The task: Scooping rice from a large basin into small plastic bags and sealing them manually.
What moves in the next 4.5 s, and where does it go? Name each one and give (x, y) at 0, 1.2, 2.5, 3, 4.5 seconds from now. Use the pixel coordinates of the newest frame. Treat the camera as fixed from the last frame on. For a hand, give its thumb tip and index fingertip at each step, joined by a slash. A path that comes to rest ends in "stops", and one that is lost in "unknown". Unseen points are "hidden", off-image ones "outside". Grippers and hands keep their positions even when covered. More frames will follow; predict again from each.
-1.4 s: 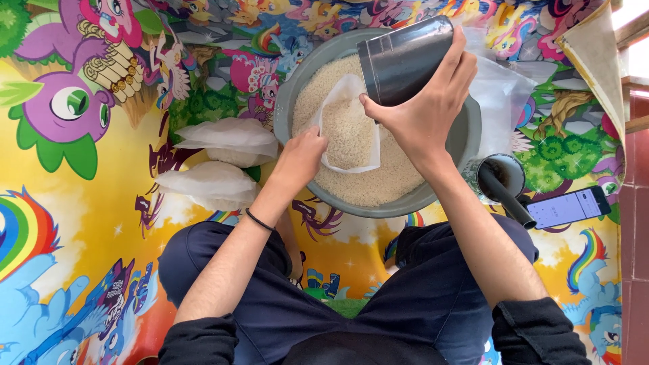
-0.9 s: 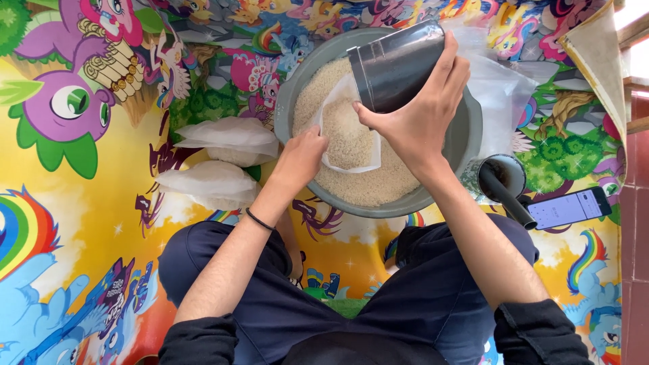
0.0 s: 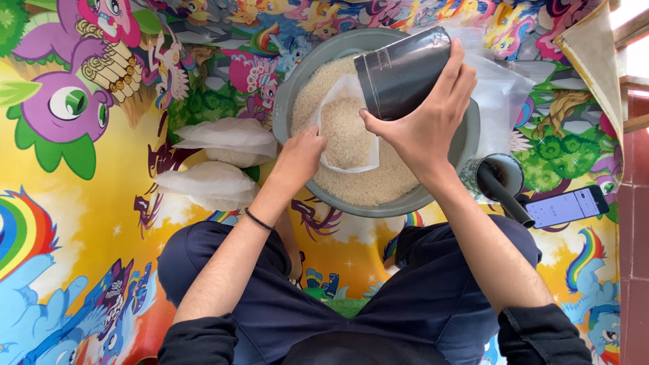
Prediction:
dark metal measuring cup: (403, 74) (390, 76) (389, 66) (380, 83) (393, 64)
right hand: (364, 102)/(456, 45) (351, 108)/(438, 44) (350, 98)/(439, 34) (346, 118)/(427, 52) (357, 99)/(443, 39)

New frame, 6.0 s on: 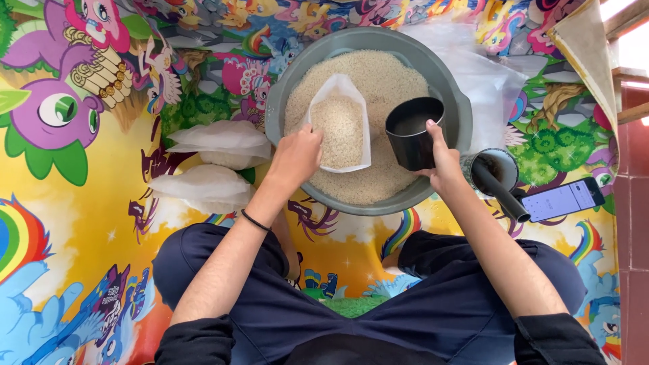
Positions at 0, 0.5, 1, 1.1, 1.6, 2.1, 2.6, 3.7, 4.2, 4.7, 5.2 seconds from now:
left hand: (314, 143)/(315, 144) (310, 135)/(294, 120) (318, 135)/(303, 122) (314, 136)/(306, 122) (316, 137)/(311, 140) (289, 135)/(291, 141) (294, 120)/(294, 125) (300, 125)/(303, 114) (294, 125)/(289, 118) (285, 123)/(289, 118) (298, 123)/(299, 121)
right hand: (426, 112)/(438, 140) (403, 147)/(435, 124) (366, 141)/(377, 130) (363, 139)/(374, 124) (363, 130)/(370, 120) (399, 126)/(389, 116) (389, 126)/(386, 118) (396, 126)/(399, 122) (399, 121)/(406, 126) (403, 123)/(409, 120) (405, 115)/(396, 119)

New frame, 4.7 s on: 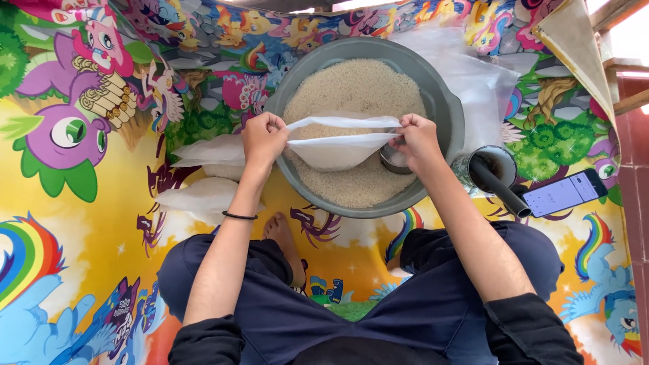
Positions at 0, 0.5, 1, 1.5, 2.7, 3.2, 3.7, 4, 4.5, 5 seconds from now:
clear plastic bag of rice: (339, 141) (338, 138) (340, 133) (339, 133) (341, 120) (340, 121) (342, 124) stops
left hand: (282, 134)/(285, 129) (294, 133)/(296, 131) (296, 115)/(294, 115) (242, 84)/(241, 84) (267, 92)/(271, 80) (262, 89)/(264, 73) (274, 100)/(276, 97) (267, 95)/(270, 92) (270, 94)/(274, 83) (241, 69)/(243, 46)
right hand: (397, 127)/(402, 124) (398, 120)/(390, 123) (392, 122)/(393, 119) (413, 117)/(414, 114) (421, 94)/(430, 88) (430, 104)/(430, 96) (434, 95)/(437, 93) (437, 98)/(438, 94) (444, 112)/(444, 100) (481, 102)/(478, 89)

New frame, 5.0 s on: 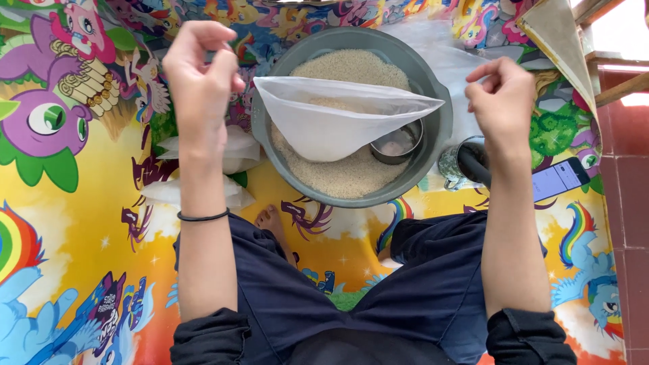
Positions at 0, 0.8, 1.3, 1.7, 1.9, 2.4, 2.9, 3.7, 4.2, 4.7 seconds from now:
clear plastic bag of rice: (335, 118) (334, 121) (338, 120) (338, 123) (335, 123) (336, 123) (338, 124) (330, 113) (332, 136) (328, 142)
left hand: (234, 59)/(236, 36) (284, 123)/(283, 115) (276, 115)/(279, 109) (275, 120)/(273, 109) (280, 130)/(276, 119) (283, 120)/(280, 112) (281, 111)/(280, 112) (272, 103)/(275, 124) (281, 136)/(280, 118) (316, 160)/(319, 120)
right hand: (471, 94)/(467, 81) (374, 144)/(386, 119) (391, 116)/(390, 121) (390, 116)/(393, 114) (375, 131)/(389, 117) (381, 116)/(383, 112) (390, 110)/(385, 110) (392, 103)/(386, 118) (386, 132)/(394, 124) (340, 166)/(334, 120)

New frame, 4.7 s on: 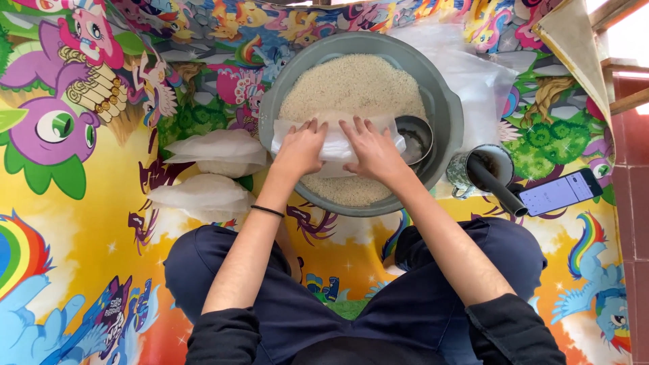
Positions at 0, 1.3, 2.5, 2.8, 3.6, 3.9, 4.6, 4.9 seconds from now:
left hand: (323, 163)/(327, 122) (303, 146)/(309, 140) (282, 116)/(285, 126) (283, 132)/(283, 153) (331, 162)/(329, 145) (320, 164)/(324, 147) (327, 157)/(314, 149) (317, 155)/(309, 147)
right hand: (347, 169)/(342, 123) (371, 142)/(370, 146) (388, 121)/(381, 128) (383, 136)/(382, 135) (340, 169)/(345, 138) (350, 166)/(352, 140) (357, 154)/(359, 148) (357, 153)/(357, 150)

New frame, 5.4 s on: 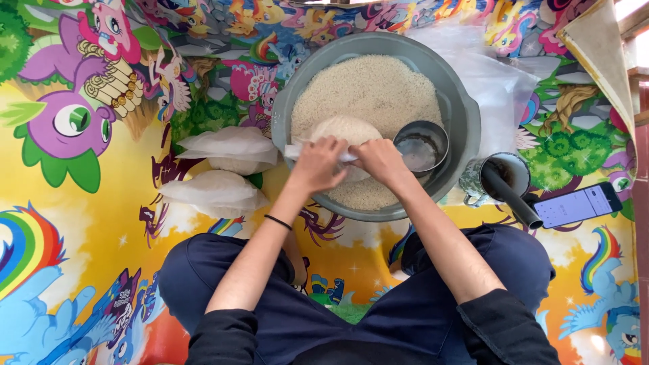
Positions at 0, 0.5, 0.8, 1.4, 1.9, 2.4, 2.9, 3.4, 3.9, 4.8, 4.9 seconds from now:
clear plastic bag of rice: (342, 147) (346, 149) (357, 156) (366, 144) (366, 120) (370, 98) (360, 90) (357, 88) (340, 81) (128, 179) (112, 195)
left hand: (343, 166)/(341, 144) (349, 150)/(348, 141) (361, 146)/(361, 138) (358, 135)/(353, 139) (368, 105)/(357, 130) (372, 68)/(375, 106) (353, 56)/(363, 61) (350, 58)/(365, 66) (315, 53)/(341, 75) (17, 188)/(49, 183) (8, 206)/(39, 197)
right hand: (355, 163)/(358, 155) (361, 149)/(358, 140) (371, 143)/(372, 138) (399, 78)/(400, 81) (398, 88)/(378, 101) (402, 98)/(375, 102) (382, 129)/(370, 147) (365, 140)/(355, 152) (393, 80)/(373, 85) (416, 126)/(422, 127) (415, 124)/(420, 123)

